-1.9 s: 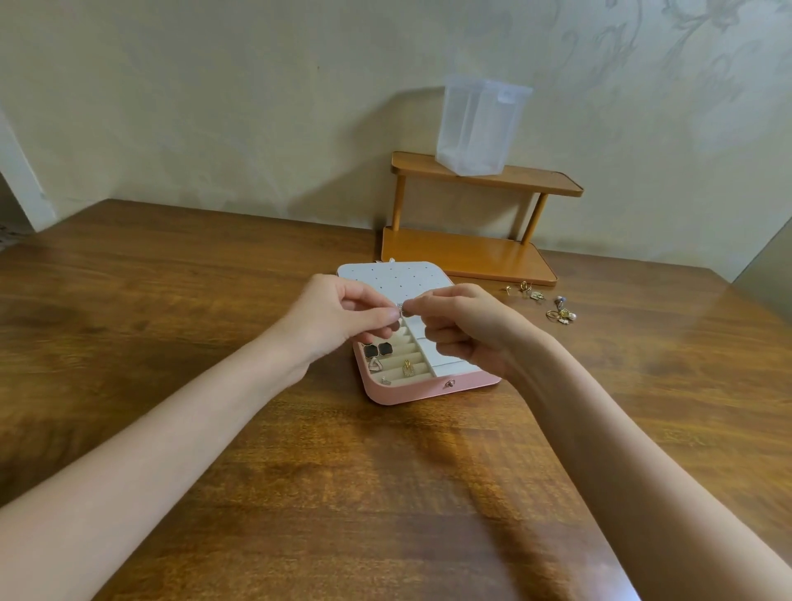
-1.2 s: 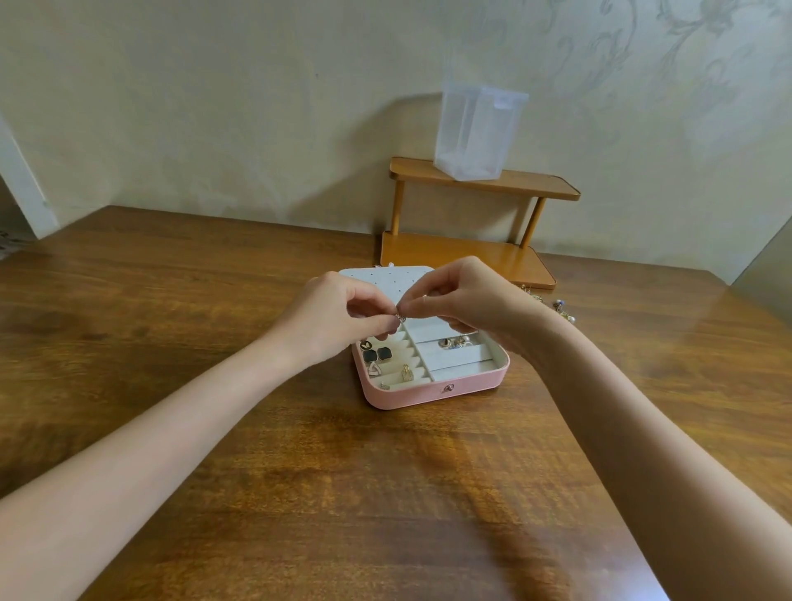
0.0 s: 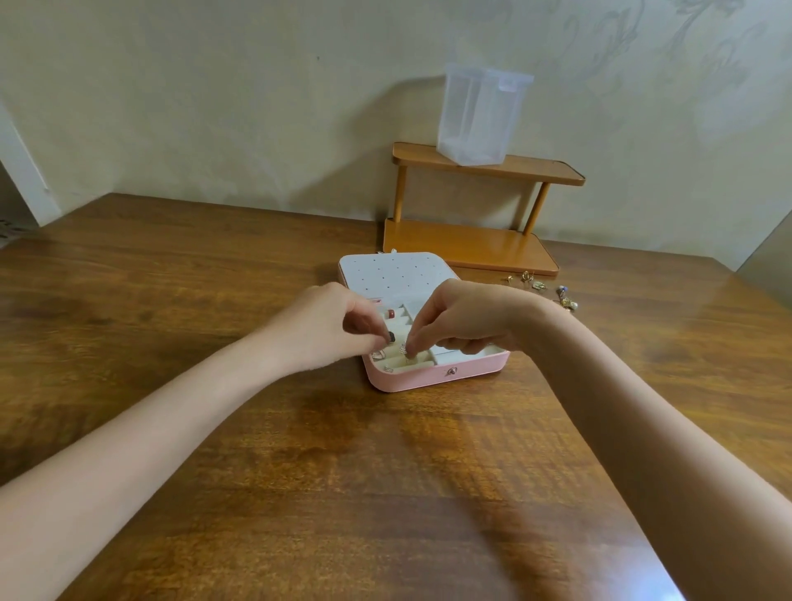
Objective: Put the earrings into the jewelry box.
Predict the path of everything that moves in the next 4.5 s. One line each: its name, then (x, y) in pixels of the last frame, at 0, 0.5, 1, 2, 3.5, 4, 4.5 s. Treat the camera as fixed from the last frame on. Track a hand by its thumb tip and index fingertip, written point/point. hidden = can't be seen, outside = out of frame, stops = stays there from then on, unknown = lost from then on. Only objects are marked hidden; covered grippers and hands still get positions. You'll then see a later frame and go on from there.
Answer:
small pinkish stud earring: hidden hidden hidden (421, 308) (379, 272) (368, 304) (365, 316)
left hand: (390, 340)/(399, 340) (384, 357)/(397, 358) (390, 358)/(405, 353) (420, 303)/(422, 288) (374, 268)/(376, 269) (372, 297)/(367, 298) (366, 313)/(370, 306)
right hand: (410, 352)/(409, 356) (398, 366)/(410, 362) (394, 363)/(406, 353) (446, 243)/(403, 279) (380, 268)/(376, 268) (366, 297)/(362, 295) (366, 315)/(361, 310)

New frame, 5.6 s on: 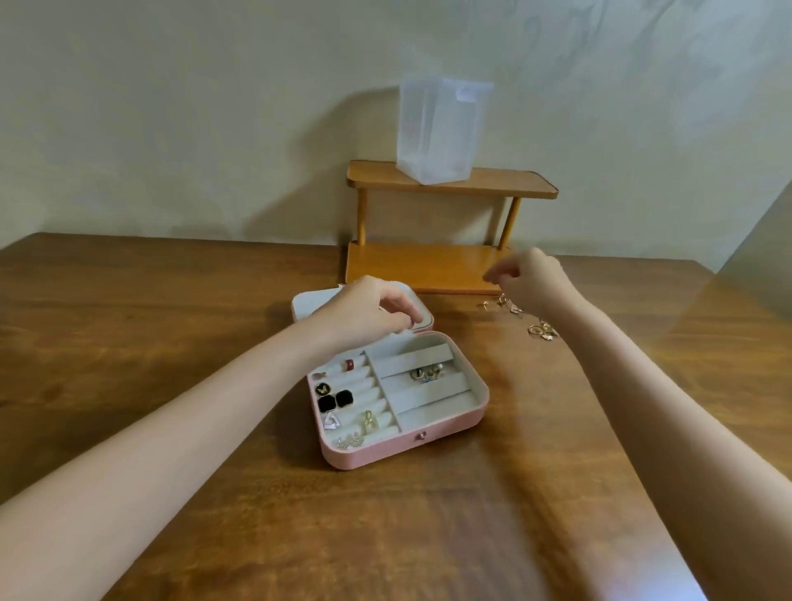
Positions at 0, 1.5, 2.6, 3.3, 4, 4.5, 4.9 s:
small black and gold stud earring: (485, 305) (349, 312) (369, 395) stops
small gold and white earring: hidden hidden (497, 308) (497, 308) (508, 309) (452, 300) (369, 317)
left hand: (411, 318)/(429, 321) (337, 314)/(339, 308) (348, 384)/(356, 380) (345, 360)/(358, 361) (422, 328)/(441, 337) (441, 305)/(447, 293) (371, 324)/(364, 319)
right hand: (509, 272)/(483, 274) (359, 299)/(344, 289) (360, 385)/(360, 388) (390, 347)/(383, 357) (515, 308)/(497, 301) (457, 305)/(441, 300) (378, 316)/(369, 312)

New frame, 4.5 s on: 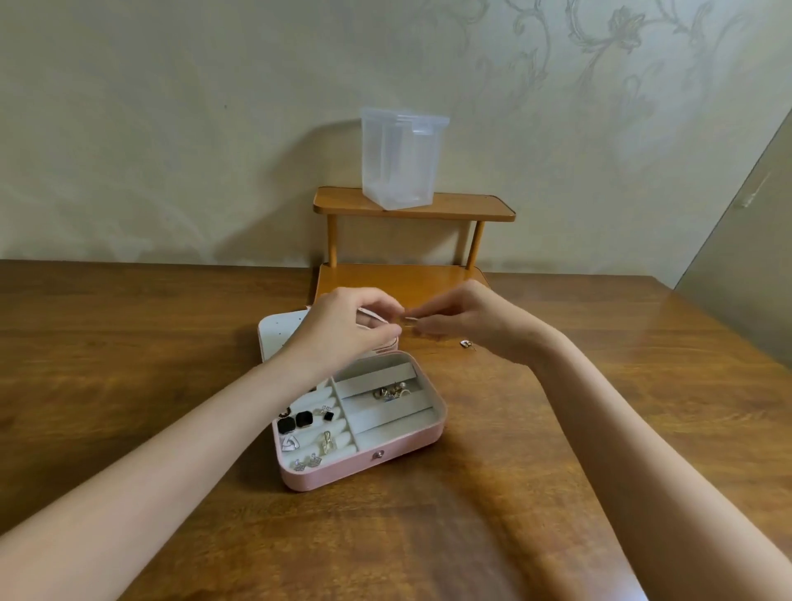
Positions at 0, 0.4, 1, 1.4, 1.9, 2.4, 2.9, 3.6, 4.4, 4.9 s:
small gold and white earring: (410, 320) (327, 337) (319, 379) (313, 381) (314, 383) (314, 383) (323, 381) (323, 381) hidden hidden
gold rectangular earring: (465, 344) (465, 344) (465, 344) (465, 344) (465, 344) (465, 344) (448, 335) (427, 323) (326, 380) (333, 440)
left hand: (400, 324)/(406, 312) (331, 344)/(325, 340) (318, 376)/(322, 373) (312, 371)/(316, 372) (312, 370)/(314, 371) (311, 371)/(317, 372) (324, 350)/(332, 354) (361, 324)/(372, 326) (339, 383)/(334, 371) (332, 424)/(334, 420)
right hand: (416, 324)/(403, 319) (339, 336)/(330, 333) (328, 375)/(317, 370) (325, 368)/(312, 367) (322, 375)/(313, 369) (322, 377)/(318, 375) (419, 313)/(409, 315) (435, 315)/(427, 314) (344, 374)/(337, 371) (343, 419)/(327, 421)

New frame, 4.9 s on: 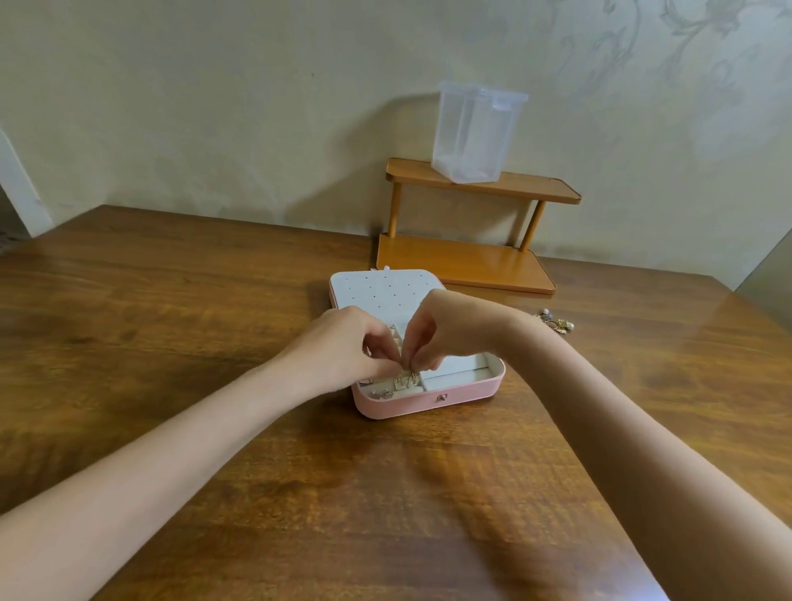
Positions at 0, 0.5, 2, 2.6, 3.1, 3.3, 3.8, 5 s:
bluish bead earring: hidden hidden hidden (535, 336) (535, 333) (536, 333) (469, 322) (454, 348)
round black and gold earring: (535, 320) (535, 320) (535, 320) (535, 320) (535, 320) (535, 320) (535, 320) (523, 334)
gold hoop earring: hidden hidden hidden hidden (545, 343) (553, 370) stops
left hand: (406, 365)/(408, 362) (404, 379)/(403, 371) (458, 320)/(461, 328) (459, 330)/(469, 339) (462, 335)/(473, 345) (461, 335)/(473, 346) (444, 318)/(458, 320) (443, 330)/(435, 331)
right hand: (412, 365)/(397, 365) (409, 369)/(396, 367) (563, 312)/(534, 301) (534, 330)/(527, 325) (548, 325)/(533, 327) (548, 324)/(533, 328) (475, 322)/(463, 320) (527, 331)/(517, 326)

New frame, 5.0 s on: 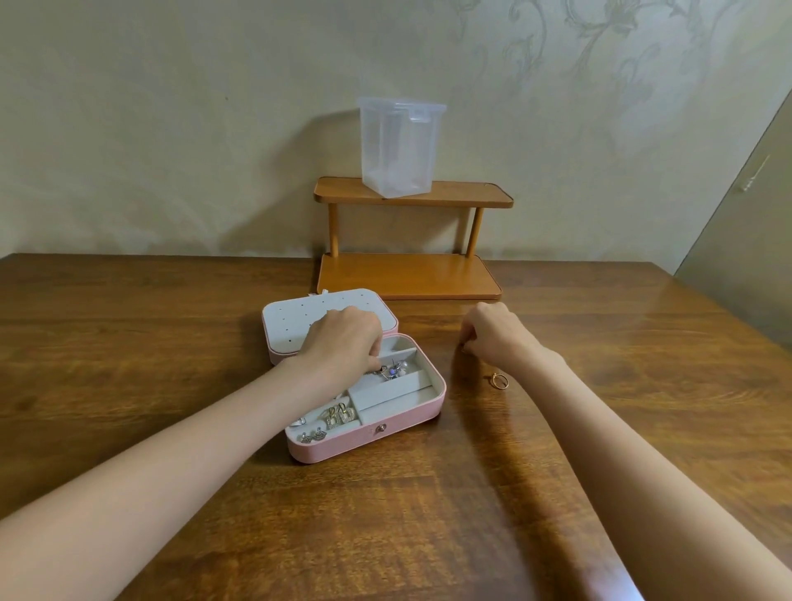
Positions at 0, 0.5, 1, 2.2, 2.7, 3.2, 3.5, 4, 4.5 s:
round black and gold earring: (464, 347) (399, 317) (360, 323) (294, 387) stops
white pearl earring: (495, 346) (495, 346) (495, 346) (495, 346) (495, 346) (495, 346) (493, 347) (490, 350) (411, 316)
left hand: (381, 353)/(374, 355) (391, 326)/(388, 317) (357, 322)/(363, 323) (295, 376)/(296, 373) (316, 389)/(296, 380) (318, 390)/(295, 385) (310, 337)/(301, 349) (395, 356)/(404, 363) (406, 322)/(410, 306)
right hand: (471, 341)/(462, 337) (403, 316)/(397, 305) (370, 320)/(366, 323) (295, 377)/(297, 375) (298, 374)/(298, 370) (300, 379)/(296, 374) (368, 307)/(362, 316) (500, 346)/(487, 343) (416, 317)/(407, 320)

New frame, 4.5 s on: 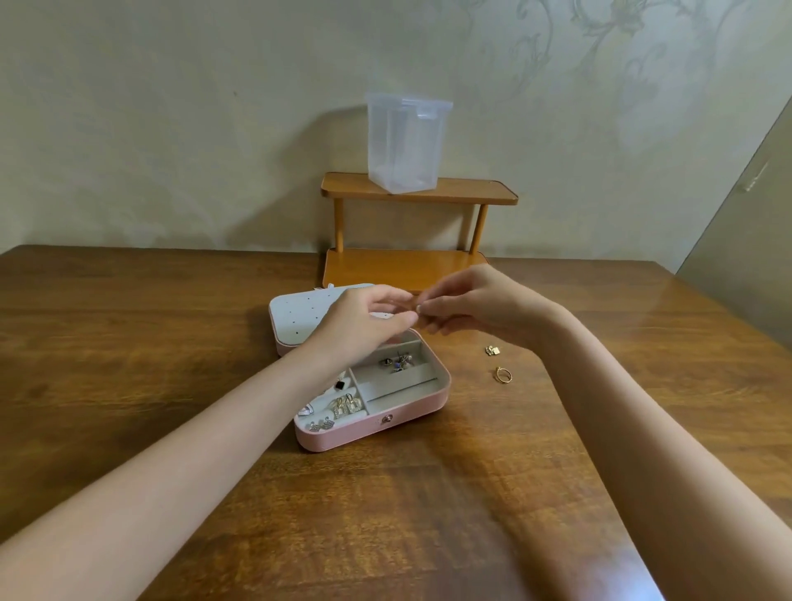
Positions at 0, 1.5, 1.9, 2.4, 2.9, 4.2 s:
white pearl earring: (418, 309) (408, 359) stops
small black and gold stud earring: (493, 351) (418, 314) (403, 325) (381, 330) (336, 326) (347, 383)
left hand: (412, 315)/(416, 299) (412, 321)/(413, 314) (406, 321)/(410, 319) (378, 333)/(383, 320) (338, 331)/(336, 320) (345, 375)/(343, 368)
right hand: (423, 310)/(414, 312) (422, 312)/(417, 313) (429, 307)/(426, 309) (401, 325)/(392, 329) (343, 324)/(339, 333) (345, 340)/(343, 346)

